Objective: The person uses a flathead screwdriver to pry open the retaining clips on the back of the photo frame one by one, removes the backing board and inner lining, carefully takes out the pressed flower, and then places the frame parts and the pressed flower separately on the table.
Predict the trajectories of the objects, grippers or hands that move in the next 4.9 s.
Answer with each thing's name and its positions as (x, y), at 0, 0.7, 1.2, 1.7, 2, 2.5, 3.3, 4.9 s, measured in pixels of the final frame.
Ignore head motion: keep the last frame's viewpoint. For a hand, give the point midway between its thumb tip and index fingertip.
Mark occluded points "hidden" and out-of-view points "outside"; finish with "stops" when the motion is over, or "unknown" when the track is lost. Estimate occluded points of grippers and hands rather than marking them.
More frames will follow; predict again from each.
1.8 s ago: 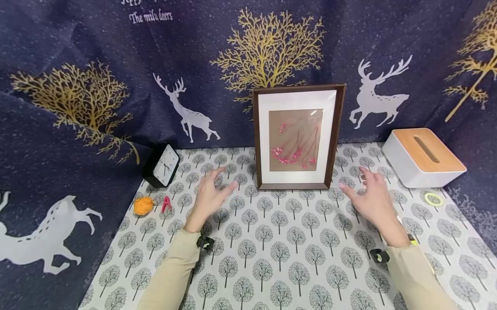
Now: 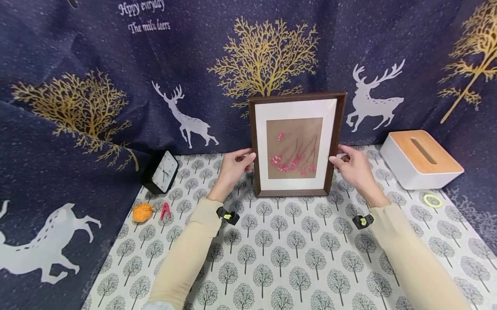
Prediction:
brown wooden photo frame: (295, 147) (298, 155) (305, 170) (308, 211) (301, 221) (297, 227) stops
left hand: (253, 152) (249, 161) (254, 177) (254, 194) (254, 204) (255, 215) (255, 215) (254, 231)
right hand: (333, 152) (343, 162) (345, 173) (343, 195) (339, 216) (336, 227) (337, 226) (412, 245)

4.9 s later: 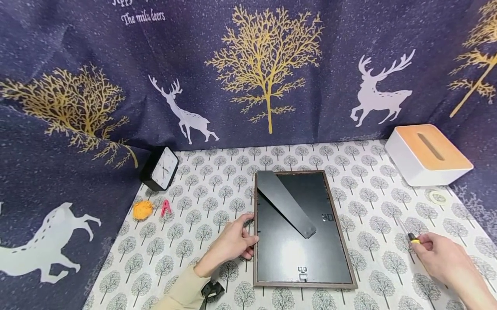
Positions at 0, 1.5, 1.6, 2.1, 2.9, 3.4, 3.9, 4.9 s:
yellow-handled flathead screwdriver: (418, 245) (286, 231) (285, 231) (285, 229) (283, 227) (283, 228) (284, 233) (284, 200)
left hand: (255, 229) (255, 228) (255, 229) (256, 232) (256, 233) (257, 233) (256, 232) (256, 217)
right hand: (417, 244) (282, 235) (281, 234) (277, 234) (278, 233) (276, 232) (275, 234) (277, 202)

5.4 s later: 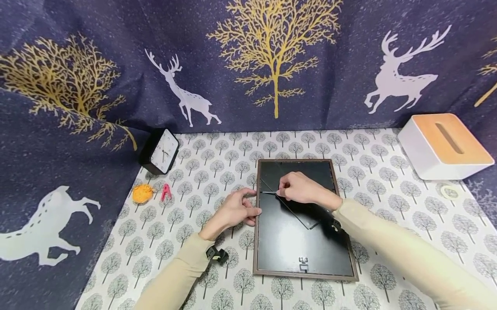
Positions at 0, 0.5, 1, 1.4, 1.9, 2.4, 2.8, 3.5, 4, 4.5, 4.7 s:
yellow-handled flathead screwdriver: (287, 193) (287, 193) (282, 187) (289, 194) (289, 193) (288, 193) (288, 193) (287, 193) (287, 194) (303, 194) (310, 196)
left hand: (259, 204) (259, 203) (260, 204) (261, 203) (261, 204) (260, 204) (260, 204) (260, 204) (260, 204) (261, 175) (262, 169)
right hand: (281, 195) (281, 195) (276, 189) (283, 196) (283, 196) (282, 196) (284, 196) (282, 196) (281, 197) (295, 197) (301, 198)

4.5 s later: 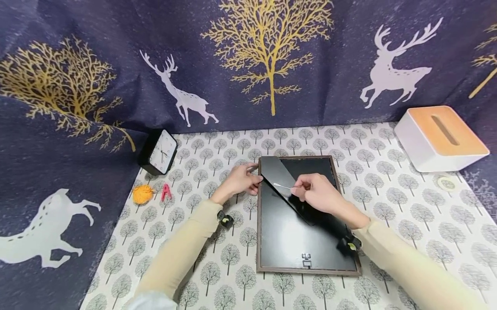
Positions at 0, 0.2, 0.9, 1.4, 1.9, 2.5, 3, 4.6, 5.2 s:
brown wooden photo frame: (303, 213) (303, 212) (303, 218) (305, 225) (311, 218) (315, 203) (314, 203) (324, 205) (322, 204)
yellow-handled flathead screwdriver: (301, 190) (308, 192) (310, 197) (306, 201) (303, 200) (288, 201) (285, 209) hidden (290, 209)
left hand: (259, 173) (260, 167) (248, 186) (244, 186) (244, 196) (252, 224) (253, 217) (258, 220) (261, 220)
right hand: (294, 194) (299, 194) (302, 201) (299, 205) (295, 203) (282, 205) (281, 212) unknown

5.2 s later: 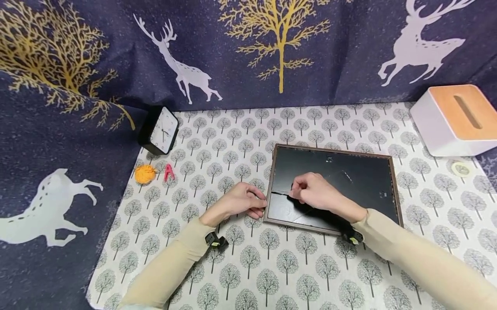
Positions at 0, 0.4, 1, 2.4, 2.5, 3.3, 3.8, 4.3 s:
brown wooden photo frame: (332, 190) (332, 190) (331, 191) (318, 188) (315, 188) (305, 184) stops
left hand: (266, 205) (266, 199) (285, 144) (255, 187) (255, 191) (265, 209) (265, 200) (264, 200)

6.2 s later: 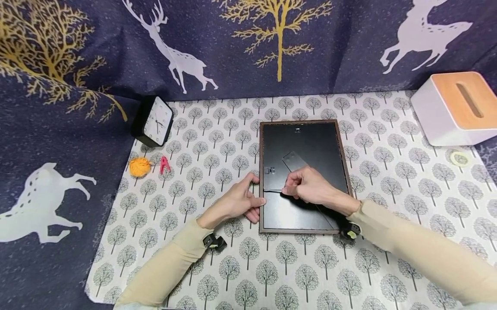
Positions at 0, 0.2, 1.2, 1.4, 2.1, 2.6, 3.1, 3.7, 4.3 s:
brown wooden photo frame: (304, 175) (304, 175) (303, 175) (305, 175) (299, 180) (303, 186) (319, 187) stops
yellow-handled flathead screwdriver: (291, 190) (291, 191) (296, 191) (305, 189) (316, 186) (314, 184) (307, 180) (294, 185) (291, 183)
left hand: (264, 194) (264, 194) (261, 157) (263, 152) (247, 148) (250, 144) (250, 176) (259, 195) (261, 187)
right hand: (285, 195) (284, 194) (292, 195) (298, 193) (307, 189) (306, 188) (301, 184) (287, 188) (283, 186)

